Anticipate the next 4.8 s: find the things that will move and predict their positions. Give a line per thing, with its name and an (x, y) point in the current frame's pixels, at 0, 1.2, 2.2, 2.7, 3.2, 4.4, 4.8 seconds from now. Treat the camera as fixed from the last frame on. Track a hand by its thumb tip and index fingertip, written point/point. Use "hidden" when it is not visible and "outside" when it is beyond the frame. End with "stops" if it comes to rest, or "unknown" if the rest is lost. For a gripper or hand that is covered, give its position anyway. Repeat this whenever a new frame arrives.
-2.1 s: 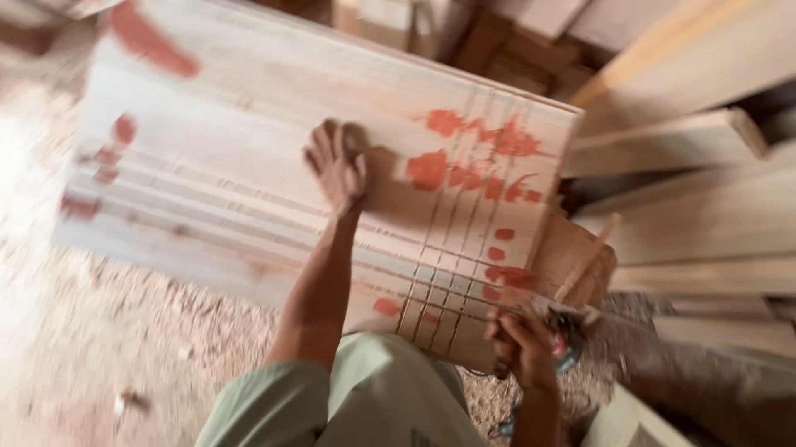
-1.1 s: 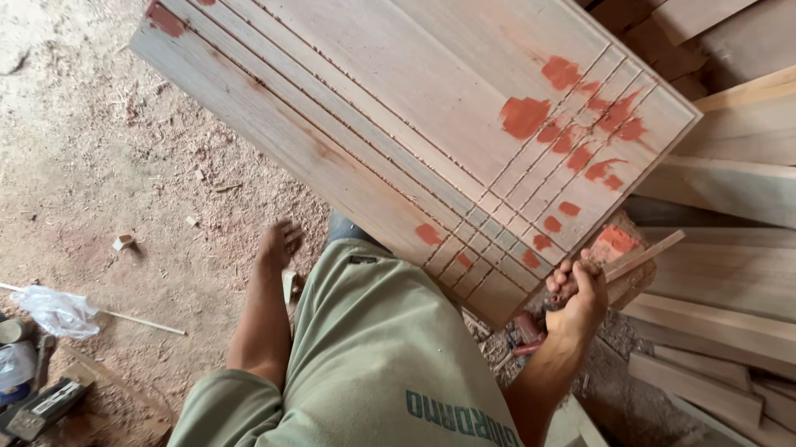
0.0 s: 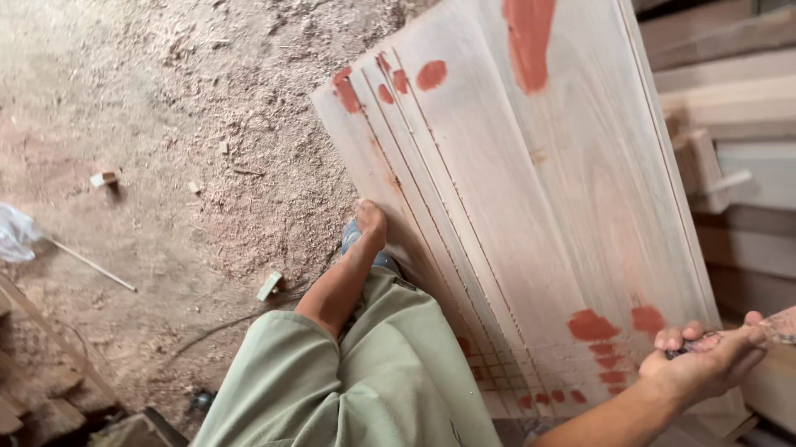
large grooved wooden panel: (535, 211) (504, 184) (499, 176) (512, 199) (580, 220) (648, 185) (662, 201)
putty knife with red filler: (740, 335) (417, 99) (433, 164) (619, 275) (776, 226) hidden outside
left hand: (365, 190)/(371, 197) (366, 137)/(375, 141) (351, 135)/(361, 142) (401, 204)/(371, 226) (432, 193)/(430, 206) (542, 125)/(534, 149) (529, 142)/(531, 155)
right hand: (759, 334)/(746, 318) (392, 109)/(387, 96) (425, 156)/(425, 163) (600, 272)/(601, 274) (762, 229)/(756, 233) outside outside

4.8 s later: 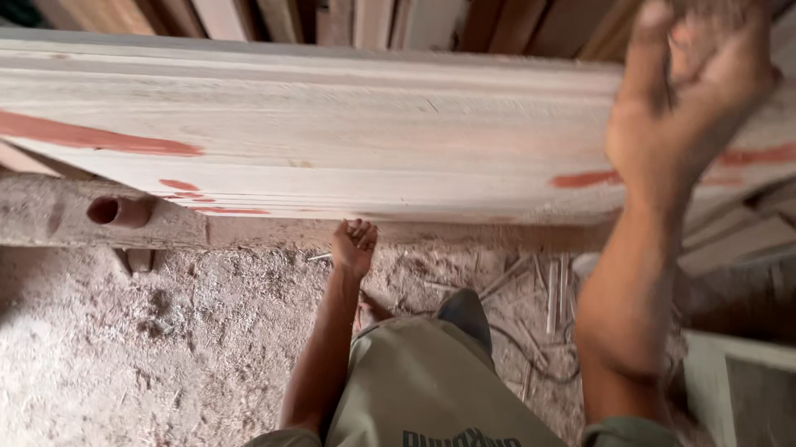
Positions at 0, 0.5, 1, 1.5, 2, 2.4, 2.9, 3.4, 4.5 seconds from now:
large grooved wooden panel: (404, 155) (416, 199) (428, 244) (441, 291) (426, 321) (432, 317) (443, 304) (434, 267) (444, 245)
putty knife with red filler: (703, 37) (642, 224) (603, 346) (575, 431) (537, 432) (553, 414) (562, 413) (600, 392) (731, 260)
left hand: (344, 223)/(361, 220) (286, 209)/(301, 212) (205, 262)/(257, 209) (315, 420)/(351, 380) (376, 428)/(405, 410) (382, 413)/(410, 395) (386, 395)/(414, 380) (372, 390)/(395, 370) (487, 371)/(490, 353)

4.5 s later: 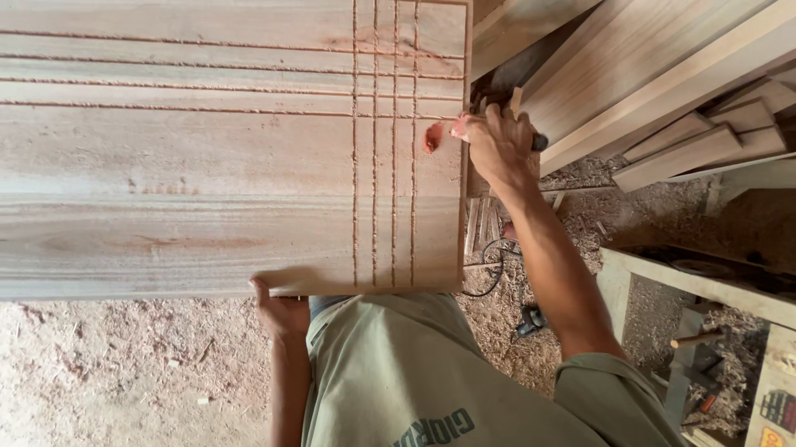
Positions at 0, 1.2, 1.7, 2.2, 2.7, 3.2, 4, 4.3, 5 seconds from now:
large grooved wooden panel: (199, 143) (210, 137) (205, 127) (207, 136) stops
putty knife with red filler: (491, 133) (478, 143) (476, 161) (436, 124) (441, 116) (459, 111) (435, 94) (426, 105) (440, 94)
left hand: (252, 282)/(273, 266) (262, 266)/(285, 265) (279, 272)/(286, 289) (253, 125)/(203, 114) stops
right hand: (475, 125)/(456, 127) (455, 141)/(465, 158) (462, 159)/(464, 163) (428, 115)/(428, 106) (427, 106)/(426, 106) (443, 106)/(439, 120) (428, 85)/(425, 78) (423, 95)/(425, 87) (433, 78)/(424, 80)

